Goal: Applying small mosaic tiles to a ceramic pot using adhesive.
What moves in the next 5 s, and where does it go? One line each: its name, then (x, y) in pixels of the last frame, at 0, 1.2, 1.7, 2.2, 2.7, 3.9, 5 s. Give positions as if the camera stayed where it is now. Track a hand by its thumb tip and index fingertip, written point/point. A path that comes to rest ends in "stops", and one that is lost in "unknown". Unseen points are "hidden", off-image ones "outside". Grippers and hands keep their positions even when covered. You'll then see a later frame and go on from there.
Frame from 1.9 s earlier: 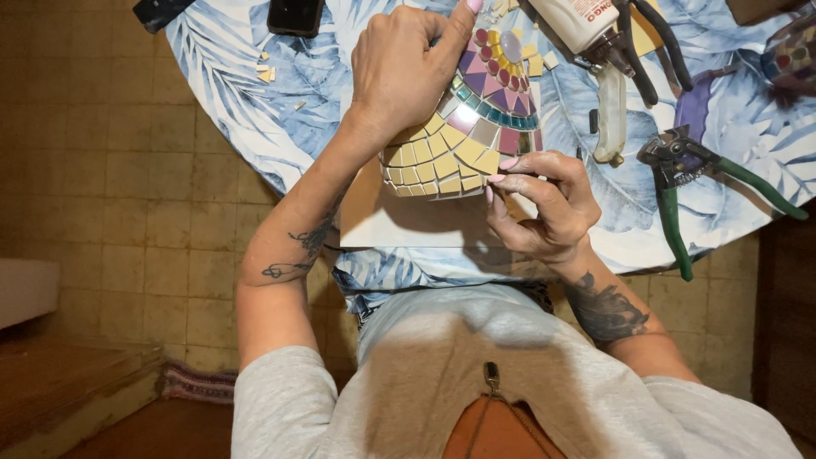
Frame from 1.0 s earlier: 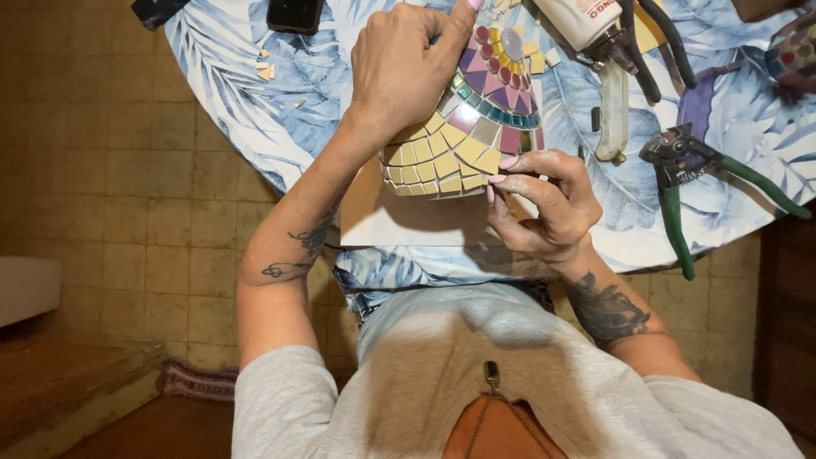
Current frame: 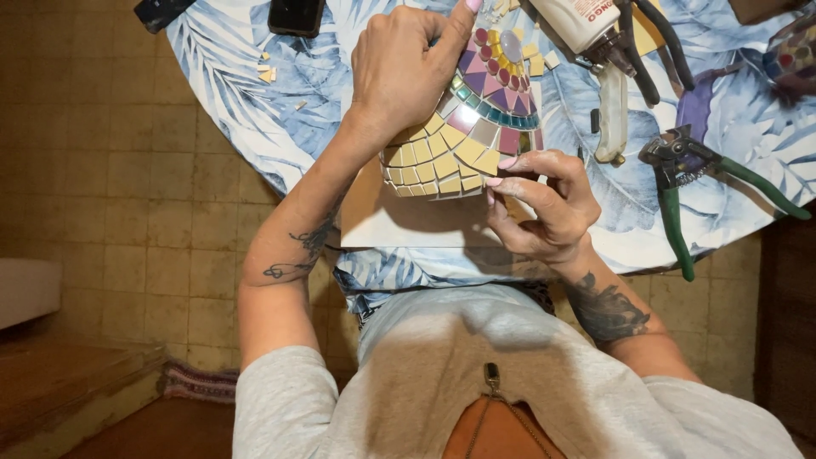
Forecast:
right hand: (494, 184)/(498, 180) (490, 191)/(502, 182) (478, 187)/(496, 176) stops

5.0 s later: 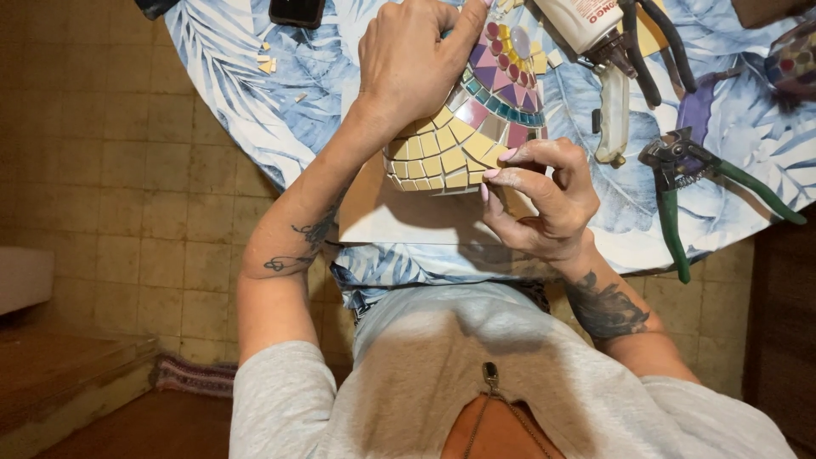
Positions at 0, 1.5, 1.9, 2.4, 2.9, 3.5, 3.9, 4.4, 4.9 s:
right hand: (485, 181)/(494, 172) (473, 177)/(488, 168) (488, 215)/(498, 177) (470, 228)/(470, 177) (484, 217)/(475, 176) (512, 204)/(514, 156) (483, 195)/(502, 173) (481, 178)/(481, 169) (482, 176)/(481, 168)

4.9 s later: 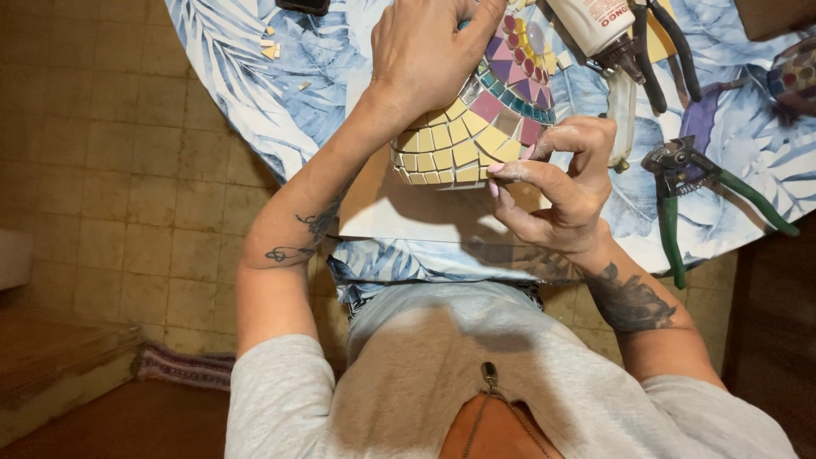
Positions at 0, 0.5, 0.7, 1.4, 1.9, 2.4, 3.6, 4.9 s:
small yellow mosaic tile: (487, 172) (487, 172) (487, 172) (507, 172) stops
right hand: (495, 172)/(496, 164) (497, 172)/(496, 163) (498, 173)/(497, 164) (517, 177)/(527, 169) (509, 179)/(524, 170) stops

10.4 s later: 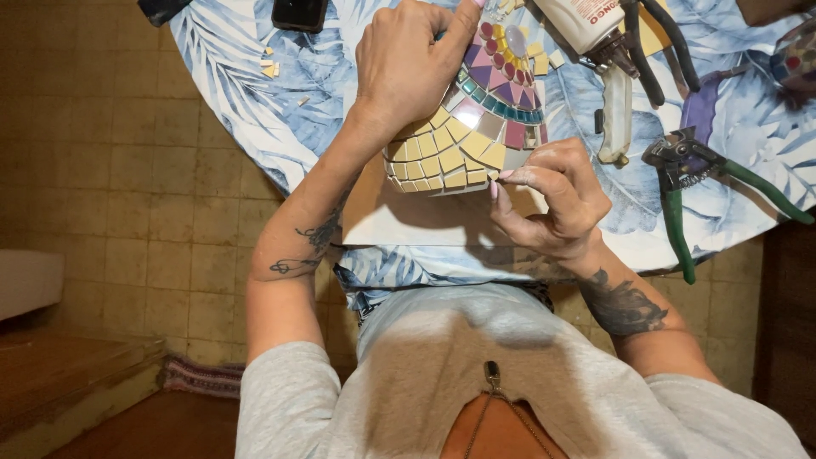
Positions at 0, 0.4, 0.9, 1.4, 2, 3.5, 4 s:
right hand: (495, 179)/(510, 171) (498, 178)/(508, 171) (499, 179)/(508, 170) (498, 180)/(507, 172) (499, 180)/(508, 172) (495, 225)/(496, 179) (498, 213)/(487, 177)

